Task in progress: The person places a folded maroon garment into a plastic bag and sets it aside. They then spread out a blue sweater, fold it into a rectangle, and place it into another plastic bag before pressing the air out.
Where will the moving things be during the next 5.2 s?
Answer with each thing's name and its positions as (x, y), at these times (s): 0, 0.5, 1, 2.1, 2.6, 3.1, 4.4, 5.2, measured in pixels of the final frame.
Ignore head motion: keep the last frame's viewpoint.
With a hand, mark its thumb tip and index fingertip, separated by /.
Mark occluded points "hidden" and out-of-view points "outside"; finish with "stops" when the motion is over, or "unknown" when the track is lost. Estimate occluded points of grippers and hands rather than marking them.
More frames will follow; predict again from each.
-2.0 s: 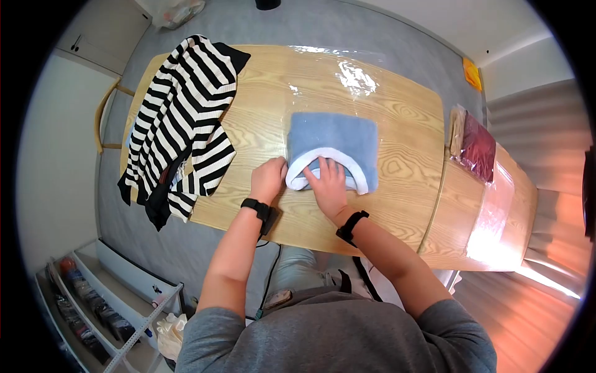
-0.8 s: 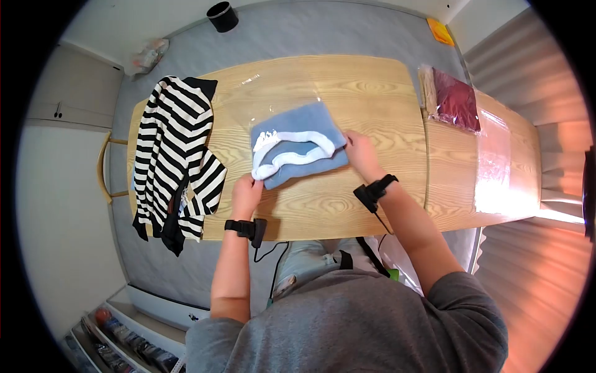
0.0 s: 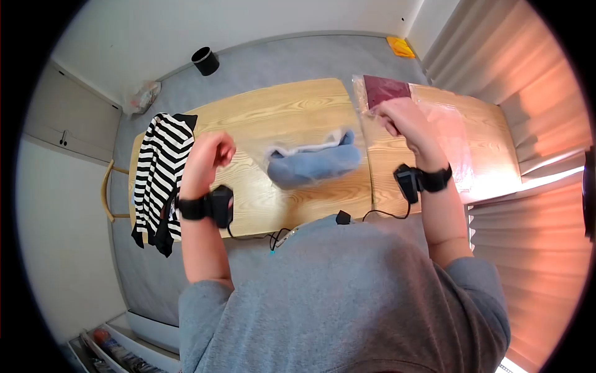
folded blue sweater with white collar: (314, 162) (297, 122) (300, 145) (299, 149) (299, 152) (299, 152) (297, 162) (292, 160)
clear plastic bag: (310, 155) (301, 139) (305, 167) (304, 166) (305, 169) (303, 169) (299, 164) (295, 160)
left hand: (228, 134)/(220, 150) (249, 174)/(253, 180) (267, 175)/(266, 177) (274, 173)/(277, 180) (263, 186)/(260, 181) (272, 194)/(282, 186) (263, 177)/(270, 187) (258, 179)/(261, 184)
right hand: (378, 105)/(379, 119) (362, 149)/(360, 156) (332, 163)/(340, 159) (330, 164)/(329, 166) (351, 171)/(351, 161) (341, 178)/(328, 171) (344, 151)/(343, 161) (293, 147)/(292, 135)

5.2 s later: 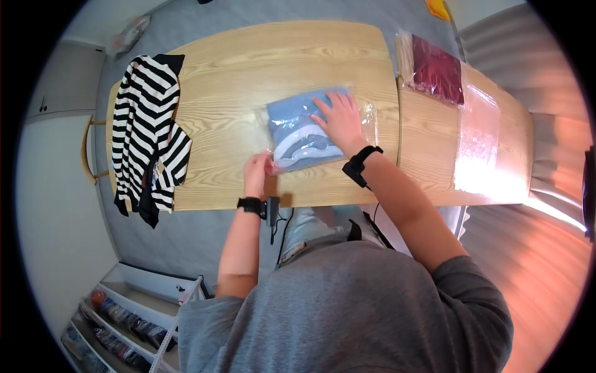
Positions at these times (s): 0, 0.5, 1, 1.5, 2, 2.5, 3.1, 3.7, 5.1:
left hand: (262, 149)/(265, 154) (313, 127)/(305, 103) (314, 131)/(307, 103) (314, 132)/(307, 105) (314, 133)/(307, 106) (313, 130)/(306, 105) (271, 156)/(271, 155) (266, 147)/(273, 157) (304, 125)/(298, 102)
right hand: (314, 113)/(315, 97) (316, 124)/(314, 109) (320, 126)/(313, 109) (319, 126)/(314, 110) (318, 126)/(313, 111) (322, 126)/(317, 106) (363, 132)/(364, 131) (355, 123)/(362, 113) (311, 125)/(303, 106)

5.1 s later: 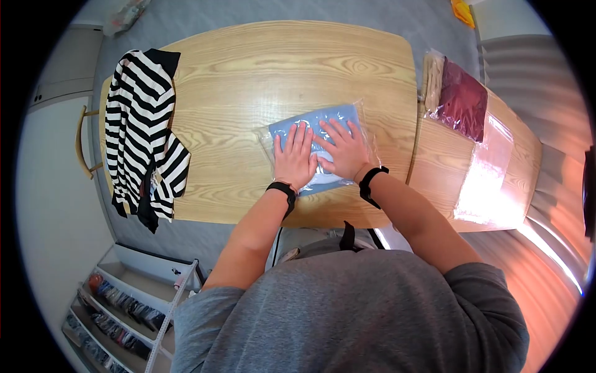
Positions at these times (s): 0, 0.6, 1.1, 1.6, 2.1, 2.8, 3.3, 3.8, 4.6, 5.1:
folded blue sweater with white collar: (318, 149) (317, 149) (319, 153) (316, 146) (317, 150) (318, 156) (321, 184) (313, 170) stops
clear plastic bag: (318, 149) (317, 149) (322, 153) (316, 146) (318, 150) (318, 156) (323, 182) (314, 170) stops
left hand: (313, 153)/(309, 127) (314, 152)/(309, 127) (314, 135)/(309, 112) (313, 131)/(309, 109) (313, 132)/(309, 108) (294, 197)/(292, 177) (274, 193)/(264, 164) (273, 177)/(263, 163) (315, 174)/(316, 149) (314, 173)/(315, 146)
right hand: (320, 156)/(315, 133) (320, 155)/(315, 133) (318, 134)/(314, 115) (317, 128)/(314, 112) (317, 131)/(315, 111) (356, 175)/(358, 157) (367, 195)/(380, 155) (351, 171)/(363, 145) (322, 179)/(320, 157) (320, 176)/(319, 156)

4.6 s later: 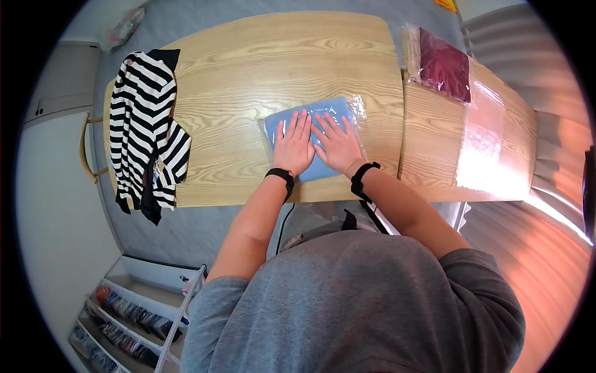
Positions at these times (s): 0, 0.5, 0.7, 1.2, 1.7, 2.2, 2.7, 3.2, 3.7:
folded blue sweater with white collar: (312, 138) (311, 136) (311, 135) (311, 137) (311, 136) (311, 136) (312, 140) (310, 141) (330, 137)
clear plastic bag: (314, 138) (313, 136) (311, 135) (313, 137) (313, 136) (313, 136) (312, 140) (310, 141) (330, 137)
left hand: (310, 140)/(308, 115) (309, 141)/(308, 115) (309, 141)/(308, 115) (308, 138)/(308, 113) (310, 132)/(306, 108) (311, 132)/(307, 107) (275, 142)/(256, 126) (285, 159)/(279, 151) (299, 150)/(294, 140)
right hand: (316, 144)/(313, 123) (315, 143)/(312, 124) (315, 142)/(312, 124) (316, 141)/(312, 121) (315, 134)/(312, 114) (315, 133)/(312, 113) (351, 129)/(361, 109) (341, 130)/(351, 122) (359, 147)/(378, 125)

